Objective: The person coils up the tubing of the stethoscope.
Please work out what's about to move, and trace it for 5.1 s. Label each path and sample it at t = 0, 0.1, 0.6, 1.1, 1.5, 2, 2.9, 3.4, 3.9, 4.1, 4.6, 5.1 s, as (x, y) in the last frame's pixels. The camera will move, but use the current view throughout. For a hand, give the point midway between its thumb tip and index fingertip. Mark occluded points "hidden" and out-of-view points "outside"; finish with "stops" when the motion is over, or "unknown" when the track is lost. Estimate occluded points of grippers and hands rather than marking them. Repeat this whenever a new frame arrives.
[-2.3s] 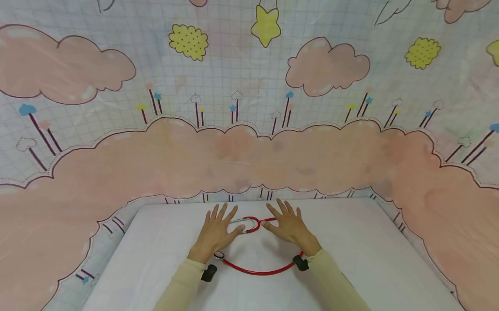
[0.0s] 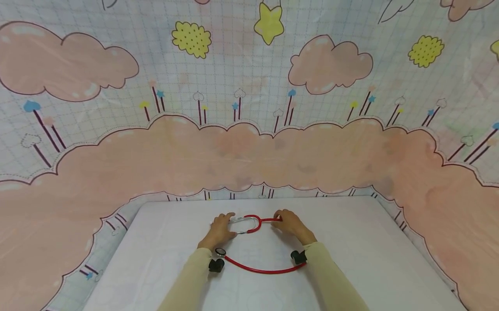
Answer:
red stethoscope: (260, 221) (260, 221) (261, 221) (261, 217) (261, 218) (259, 220) (263, 231) (270, 237) (273, 240) (276, 240) (277, 239) (273, 232)
left hand: (231, 224) (231, 225) (232, 230) (231, 226) (230, 229) (228, 231) (231, 240) (237, 247) (242, 251) (244, 251) (247, 249) (245, 243)
right hand: (268, 222) (268, 222) (268, 219) (269, 216) (270, 217) (280, 221) (281, 220) (273, 215) (262, 215) (259, 215) (254, 220) (251, 227)

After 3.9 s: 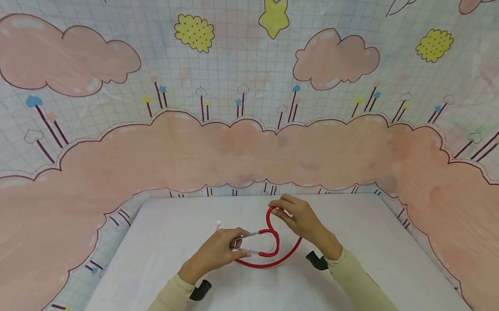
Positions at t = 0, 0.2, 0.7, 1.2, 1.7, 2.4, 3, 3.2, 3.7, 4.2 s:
red stethoscope: (277, 238) (279, 238) (281, 236) (277, 229) (266, 215) (246, 208) (244, 211) (241, 211) (239, 212) (252, 218)
left hand: (245, 247) (247, 248) (250, 246) (248, 240) (243, 228) (226, 218) (225, 222) (224, 222) (222, 222) (232, 226)
right hand: (265, 212) (262, 212) (257, 217) (254, 224) (253, 229) (255, 242) (258, 250) (260, 249) (263, 248) (269, 231)

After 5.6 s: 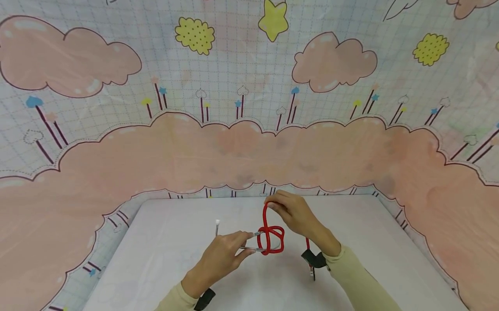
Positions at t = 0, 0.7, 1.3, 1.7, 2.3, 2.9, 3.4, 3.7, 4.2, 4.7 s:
red stethoscope: (269, 238) (266, 231) (258, 225) (254, 221) (246, 212) (246, 213) (247, 216) (247, 216) (249, 220) (258, 229)
left hand: (249, 246) (247, 242) (240, 236) (237, 231) (232, 223) (232, 223) (233, 226) (233, 226) (235, 228) (243, 235)
right hand: (261, 207) (257, 213) (259, 226) (262, 232) (265, 241) (262, 249) (260, 253) (260, 254) (265, 254) (269, 245)

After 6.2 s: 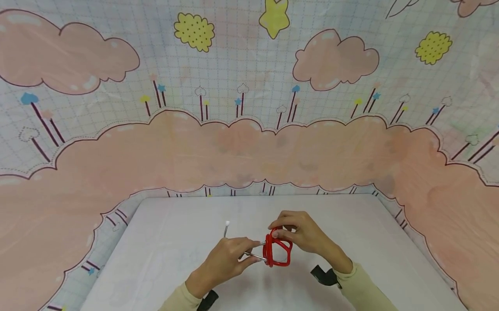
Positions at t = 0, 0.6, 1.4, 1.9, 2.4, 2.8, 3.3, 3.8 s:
red stethoscope: (274, 251) (276, 250) (263, 230) (257, 221) (248, 215) (247, 216) (247, 218) (250, 223)
left hand: (256, 253) (258, 254) (247, 239) (243, 231) (237, 225) (234, 226) (234, 228) (236, 231)
right hand: (266, 232) (267, 229) (266, 227) (262, 231) (261, 242) (260, 247) (258, 250) (257, 259)

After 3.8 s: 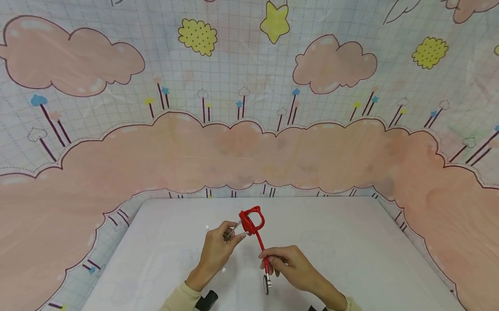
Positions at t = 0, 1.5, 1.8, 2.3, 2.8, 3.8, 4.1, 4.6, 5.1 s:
red stethoscope: (250, 223) (256, 228) (257, 229) (260, 230) (264, 235) (261, 235) (262, 234) (261, 232) (258, 234)
left hand: (237, 231) (243, 235) (244, 236) (246, 238) (250, 242) (247, 241) (248, 240) (245, 237) (243, 239)
right hand: (257, 259) (260, 249) (262, 246) (261, 238) (264, 234) (265, 225) (265, 224) (264, 222) (261, 224)

